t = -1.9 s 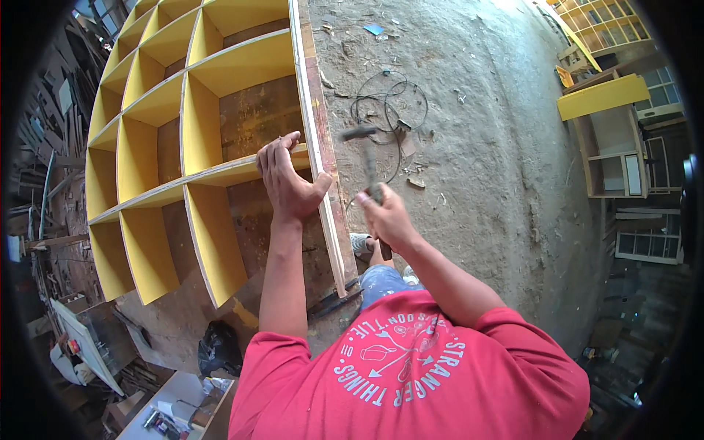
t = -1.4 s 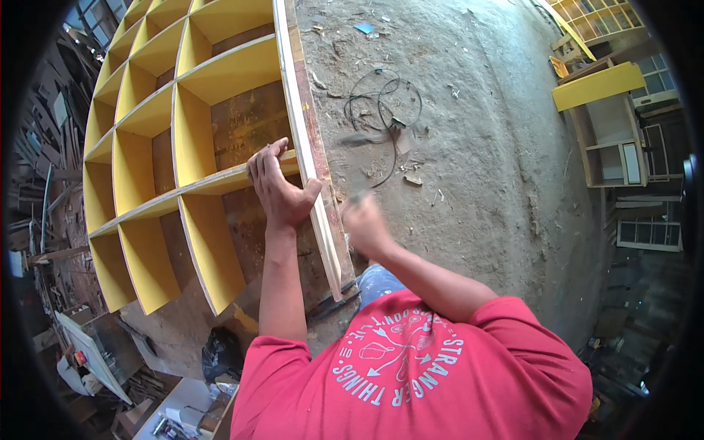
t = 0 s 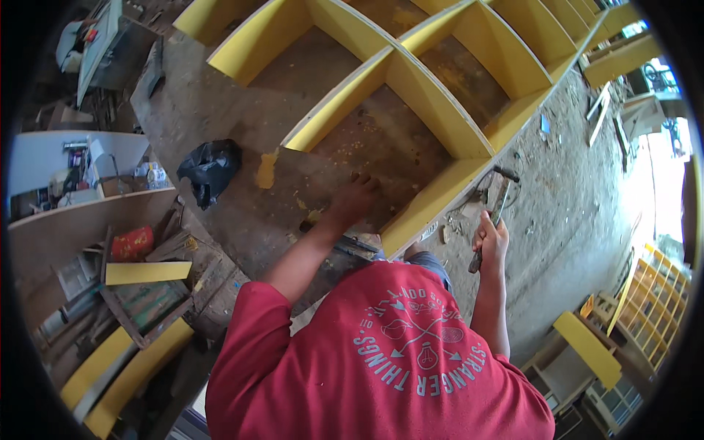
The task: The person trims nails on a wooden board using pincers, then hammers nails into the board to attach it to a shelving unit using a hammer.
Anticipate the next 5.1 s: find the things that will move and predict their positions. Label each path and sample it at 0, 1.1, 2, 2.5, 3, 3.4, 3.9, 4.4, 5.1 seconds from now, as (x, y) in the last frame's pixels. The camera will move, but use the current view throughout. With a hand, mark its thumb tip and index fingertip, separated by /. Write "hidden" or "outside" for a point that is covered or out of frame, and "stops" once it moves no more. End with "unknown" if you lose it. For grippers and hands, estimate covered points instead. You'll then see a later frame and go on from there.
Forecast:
ball-peen hammer: (498, 205) (520, 164) (520, 195) (511, 180) (523, 212) (516, 190) (520, 189) (514, 183) (508, 178)
black plastic bag: (209, 170) (209, 170) (235, 188) (246, 189) (244, 181) (246, 175) (249, 168) (247, 171) (241, 175)
left hand: (367, 201)/(376, 195) (332, 198)/(339, 193) (259, 216)/(252, 219) (254, 187)/(252, 189) (246, 180)/(238, 177) (250, 169)/(234, 173) (255, 168)/(247, 164) (254, 158)/(252, 151) (244, 164)/(238, 159)
right hand: (486, 212)/(483, 214) (512, 156)/(511, 164) (509, 195)/(512, 208) (500, 186)/(504, 200) (512, 213)/(513, 225) (507, 197)/(506, 209) (505, 194)/(503, 200) (498, 189)/(497, 192) (492, 186)/(490, 189)

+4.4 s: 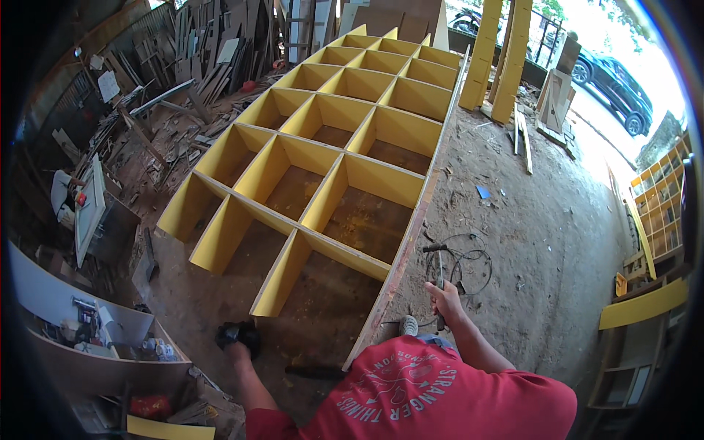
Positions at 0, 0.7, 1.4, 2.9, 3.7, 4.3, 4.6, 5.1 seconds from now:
ball-peen hammer: (439, 272) (431, 272) (432, 274) (463, 221) (433, 151) (384, 121) (370, 135) (400, 148)
small metal nail: hidden hidden hidden hidden hidden hidden (406, 154) (443, 200)
handful of nails: hidden hidden hidden (418, 281) (450, 196) (406, 161) (408, 163) (441, 212)
left hand: (242, 327)/(240, 322) (236, 333)/(231, 330) (232, 345)/(226, 338) (419, 266)/(426, 270) (451, 184)/(457, 187) (413, 151)/(415, 155) (415, 153)/(415, 155) (445, 198)/(444, 203)
right hand: (427, 284)/(429, 287) (419, 286)/(422, 288) (420, 290)/(422, 292) (460, 249)/(462, 246) (448, 177)/(444, 170) (408, 140)/(400, 136) (406, 146)/(392, 144) (423, 141)/(417, 147)

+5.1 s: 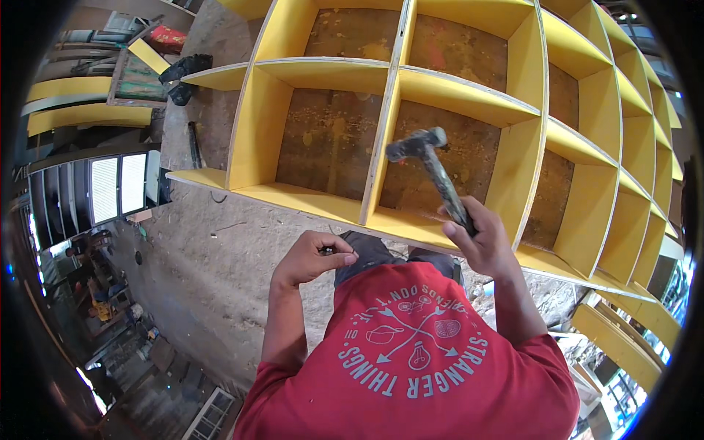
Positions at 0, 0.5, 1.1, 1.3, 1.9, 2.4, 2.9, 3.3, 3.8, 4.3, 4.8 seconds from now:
ball-peen hammer: (436, 174) (413, 229) (419, 221) (427, 256) (389, 285) (386, 275) (391, 279) (401, 272) (407, 277) (400, 281) (404, 282)
small metal nail: (354, 254) (366, 236) (368, 236) (366, 236) (368, 233) (369, 231) hidden hidden hidden hidden hidden
handful of nails: (327, 251) (348, 240) (349, 239) (339, 235) (343, 226) (343, 224) hidden hidden hidden hidden (348, 189)
left hand: (352, 259)/(352, 255) (364, 241)/(365, 230) (365, 244)/(366, 242) (359, 241)/(363, 241) (365, 235)/(367, 234) (366, 231)/(367, 231) (377, 228)/(376, 228) (378, 229)/(378, 226) (385, 211)/(370, 187) (381, 193)/(365, 182) (372, 197)/(357, 170)
right hand: (448, 224)/(448, 209) (419, 255)/(409, 264) (416, 267)/(423, 264) (427, 295)/(444, 276) (417, 304)/(413, 285) (415, 298)/(408, 280) (418, 301)/(415, 280) (418, 300)/(421, 277) (413, 305)/(427, 290) (411, 305)/(422, 292) (426, 300)/(428, 283)

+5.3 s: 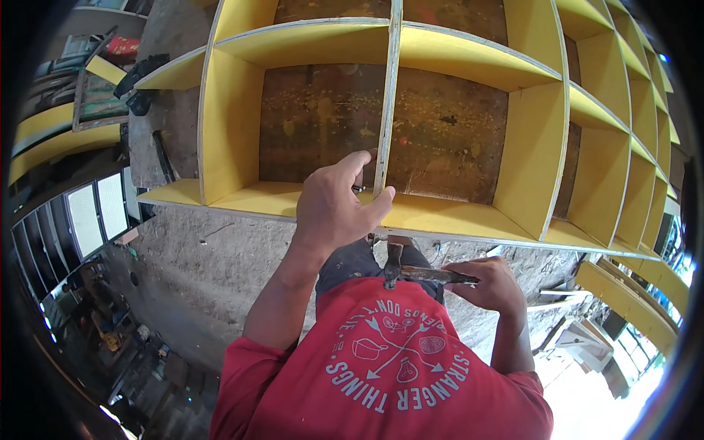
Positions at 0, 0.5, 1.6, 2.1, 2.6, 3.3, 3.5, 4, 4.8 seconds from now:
ball-peen hammer: (424, 274) (409, 290) (400, 290) (410, 268) (407, 252) (407, 303) (404, 265) (410, 254) (407, 309)
left hand: (387, 193)/(367, 166) (389, 182)/(366, 161) (389, 165)/(370, 145) (388, 167)/(371, 149) (388, 164)/(369, 149) (387, 166)/(371, 148) (387, 169)/(367, 153) (390, 164)/(370, 150) (388, 168)/(368, 156)
right hand: (450, 289)/(449, 271) (436, 311)/(438, 289) (434, 299)/(425, 282) (441, 283)/(435, 265) (443, 268)/(436, 249) (433, 304)/(420, 292) (433, 284)/(426, 265) (441, 269)/(437, 249) (434, 305)/(424, 293)

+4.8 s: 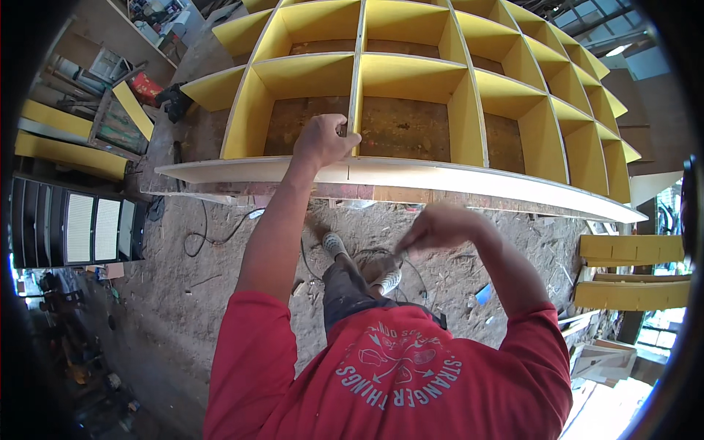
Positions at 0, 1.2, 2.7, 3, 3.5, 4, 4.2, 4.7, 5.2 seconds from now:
ball-peen hammer: (385, 264) (379, 201) (379, 191) (376, 197) (377, 188) (380, 261) (372, 205) (377, 188) (375, 216)
right hand: (410, 253)/(399, 247) (409, 207)/(400, 198) (408, 211)/(401, 201) (408, 202)/(404, 189) (411, 204)/(403, 193) (413, 239)/(402, 231) (402, 216)/(393, 202) (407, 198)/(401, 186) (407, 224)/(401, 209)

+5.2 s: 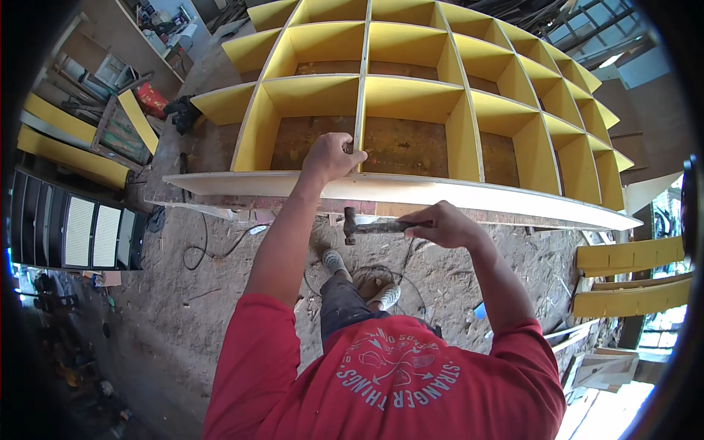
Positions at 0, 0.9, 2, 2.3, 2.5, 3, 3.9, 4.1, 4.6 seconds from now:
ball-peen hammer: (378, 228) (345, 230) (332, 216) (332, 206) (367, 224) (317, 127) (367, 132) (402, 125) (412, 187)
small metal nail: hidden hidden hidden hidden hidden hidden (361, 162) (370, 145) (359, 181)
handful of nails: hidden hidden hidden hidden (366, 128) (301, 169) (356, 170) (355, 160) (324, 176)
left hand: (363, 155)/(349, 154) (356, 163)/(391, 157) (355, 166)/(379, 154) (351, 161)/(380, 149) (354, 141)/(368, 143) (310, 160)/(320, 165) (352, 154)/(360, 159) (349, 141)/(363, 150) (343, 177)/(350, 186)
right hand: (409, 235)/(402, 222) (340, 236)/(324, 230) (317, 202)/(302, 198) (316, 204)/(299, 204) (330, 209)/(327, 218) (316, 164)/(328, 148) (375, 157)/(378, 157) (378, 147)/(380, 150) (417, 202)/(428, 191)

